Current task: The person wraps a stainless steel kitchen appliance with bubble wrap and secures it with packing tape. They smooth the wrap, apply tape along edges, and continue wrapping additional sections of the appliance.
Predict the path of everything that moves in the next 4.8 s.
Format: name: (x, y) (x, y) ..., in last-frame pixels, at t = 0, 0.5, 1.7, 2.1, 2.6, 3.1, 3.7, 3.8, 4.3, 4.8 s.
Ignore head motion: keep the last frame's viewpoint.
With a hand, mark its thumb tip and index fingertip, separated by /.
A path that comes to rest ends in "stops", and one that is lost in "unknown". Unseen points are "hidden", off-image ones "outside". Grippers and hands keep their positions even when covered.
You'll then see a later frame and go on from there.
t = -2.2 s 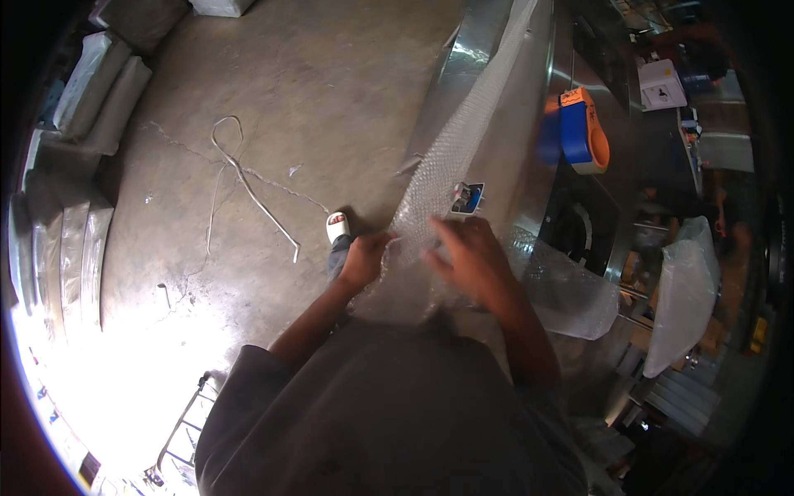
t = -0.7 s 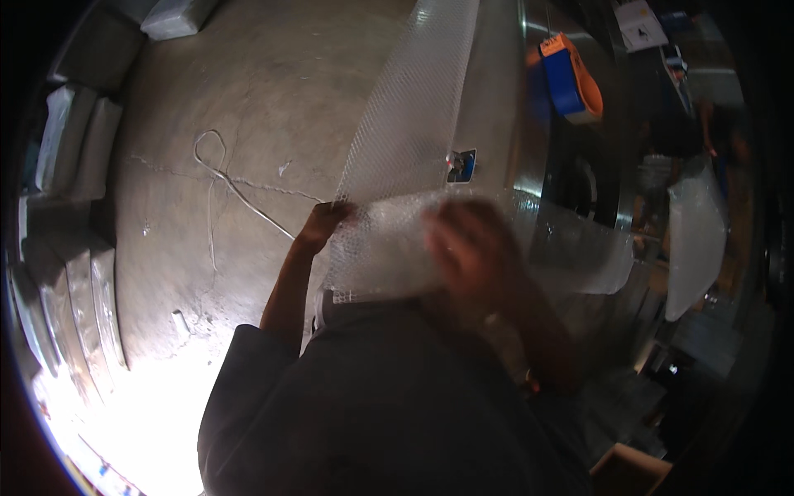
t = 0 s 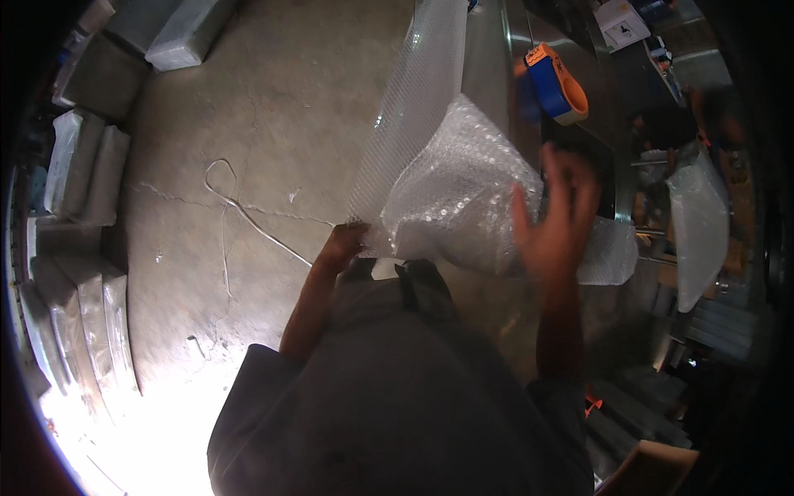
clear bubble wrap sheet: (440, 211) (439, 224) (440, 227) (432, 228) (436, 223) (430, 210) (431, 202) (432, 205) (452, 219) (469, 215)
left hand: (358, 241)/(366, 229) (390, 241)/(389, 245) (378, 217)/(371, 194) (394, 236)/(382, 241) (409, 269)/(423, 243) (440, 188)/(440, 153) (380, 199)/(378, 199) (386, 214)/(383, 205) (407, 217)/(399, 221) (443, 235)/(432, 241)
right hand: (510, 200)/(525, 168) (449, 226)/(443, 219) (446, 221)/(436, 199) (448, 238)/(445, 208) (458, 244)/(468, 223) (458, 257)/(469, 237) (448, 225)/(468, 217) (452, 221)/(469, 214) (457, 199)/(460, 195) (470, 179)/(465, 178)

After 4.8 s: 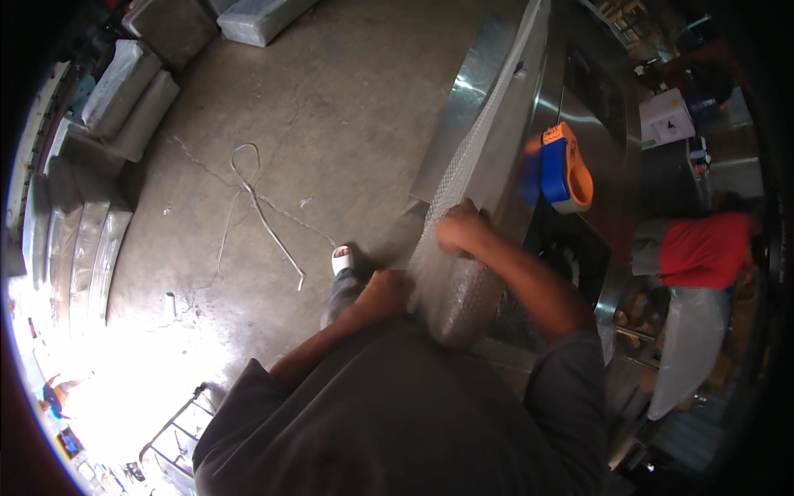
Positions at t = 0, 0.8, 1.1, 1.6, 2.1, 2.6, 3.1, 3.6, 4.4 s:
clear bubble wrap sheet: (444, 275) (439, 273) (440, 274) (437, 271) (438, 273) (444, 278) (444, 273) (488, 289) (512, 316)
left hand: (412, 287)/(401, 289) (403, 270)/(401, 258) (409, 252)/(390, 244) (396, 258)/(385, 258) (401, 280)/(396, 265) (400, 278)/(404, 265) (393, 294)/(398, 277) (410, 305)/(407, 305) (412, 315)/(395, 300)
right hand: (457, 241)/(454, 239) (452, 240)/(445, 239) (447, 242)/(448, 240) (446, 239)/(442, 236) (446, 236)/(447, 231) (423, 343)/(430, 307) (423, 339)/(435, 306) (416, 342)/(417, 285) (407, 343)/(415, 303)

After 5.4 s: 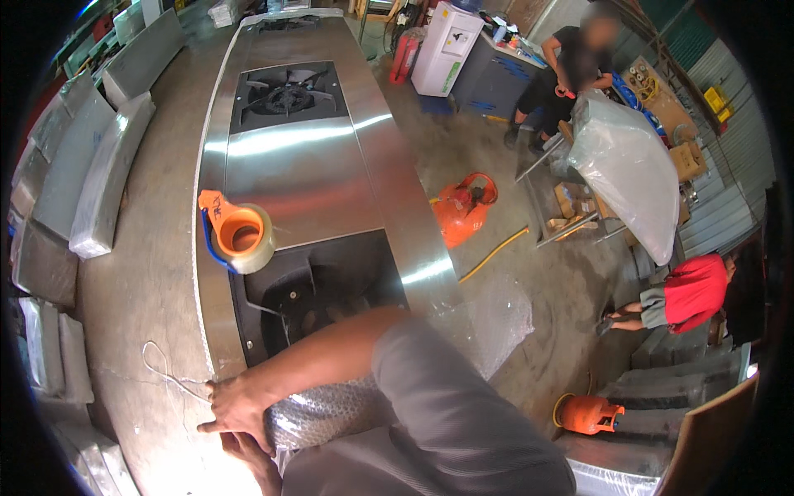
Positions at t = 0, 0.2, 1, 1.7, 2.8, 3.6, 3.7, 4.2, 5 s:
clear bubble wrap sheet: (325, 412) (320, 416) (362, 366) (361, 305) (349, 301) (359, 306) (352, 318) (337, 332) (369, 319)
orange and blue tape dispenser: (236, 233) (236, 233) (236, 233) (202, 215) (210, 386) (274, 408) (294, 406) (304, 405) (238, 458)
left hand: (228, 412)/(224, 407) (232, 412)/(221, 410) (257, 417)/(243, 410) (258, 411)/(243, 407) (251, 406)/(237, 401) (275, 425)/(253, 413) (272, 425)/(245, 411) (335, 432)/(299, 386) (222, 442)/(237, 422)
right hand: (277, 453)/(201, 424) (276, 454)/(199, 426) (255, 316)/(244, 283) (202, 217)/(189, 193) (210, 390)/(215, 377) (286, 423)/(272, 384) (315, 426)/(298, 390) (326, 433)/(323, 393) (277, 495)/(234, 455)

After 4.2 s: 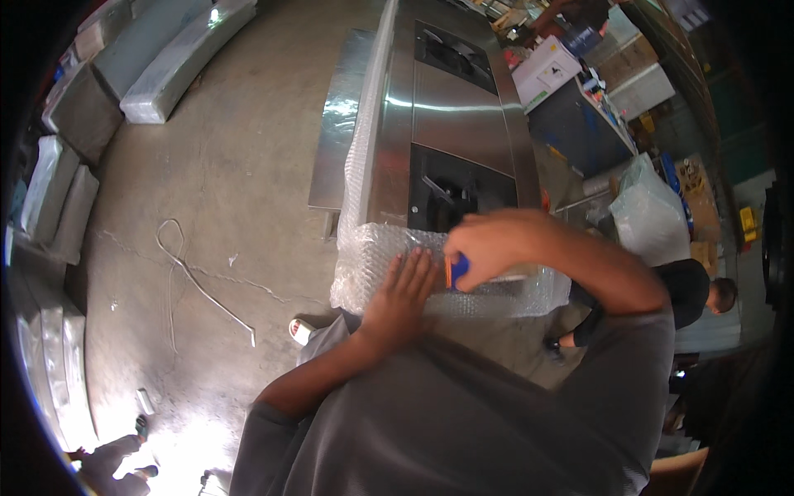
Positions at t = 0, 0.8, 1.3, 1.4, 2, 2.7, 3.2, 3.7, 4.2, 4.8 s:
clear bubble wrap sheet: (397, 263) (430, 261) stops
orange and blue tape dispenser: (462, 268) (405, 296) (346, 278) (330, 283) (422, 286) (506, 289) (500, 296) (555, 364) (591, 313) (522, 154)
left hand: (439, 318)/(432, 264) (358, 290)/(383, 272) (300, 272)/(310, 270) (303, 269)/(311, 271) (349, 272)/(339, 264) (416, 324)/(414, 278) (431, 331)/(443, 294) (422, 328)/(434, 294) (457, 291)/(418, 267) (505, 287)/(469, 264)
right hand: (475, 294)/(470, 267) (444, 336)/(414, 286) (374, 303)/(347, 267) (345, 303)/(333, 268) (447, 300)/(428, 275) (485, 293)/(488, 278) (498, 315)/(502, 292) (552, 371)/(559, 359) (588, 326)/(593, 310) (520, 176)/(520, 159)

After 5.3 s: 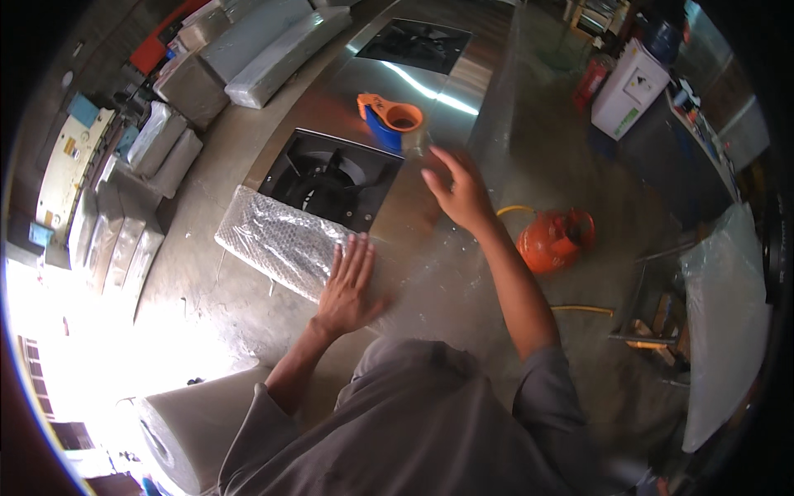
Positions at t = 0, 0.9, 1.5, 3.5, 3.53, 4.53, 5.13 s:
clear bubble wrap sheet: (347, 267) (391, 281) (398, 288) (400, 260) (402, 261) (421, 267) (420, 267)
left hand: (395, 300)/(372, 245) (401, 312)/(405, 256) (403, 319)/(399, 286) (388, 277)/(416, 257) (390, 276)/(418, 257) (404, 274)/(422, 260) (399, 272)/(424, 260)
right hand: (431, 183)/(439, 155) (460, 355)/(464, 345) (429, 355)/(440, 339) (449, 302)/(464, 291) (448, 302)/(465, 291) (442, 310)/(453, 311) (439, 314)/(445, 321)

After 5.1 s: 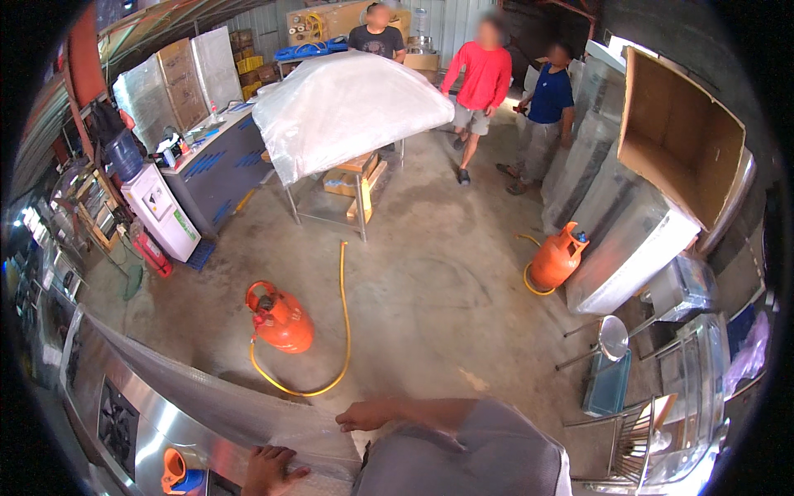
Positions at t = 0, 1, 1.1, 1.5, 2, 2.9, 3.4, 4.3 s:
clear bubble wrap sheet: (313, 449) (315, 485) (315, 483) (316, 485) (319, 479) outside outside outside
left hand: (307, 473)/(293, 453) (304, 466)/(290, 456) (303, 464)/(291, 457) (302, 465)/(290, 457) (326, 474)/(306, 446) (372, 482)/(358, 465) (375, 460)/(359, 455) (361, 452)/(350, 454)
right hand: (342, 433)/(349, 425) (352, 473)/(354, 464) (352, 473)/(353, 466) (348, 474)/(353, 466) (352, 477)/(351, 470) (373, 471)/(360, 462) (335, 450)/(339, 459) (278, 455)/(277, 455)

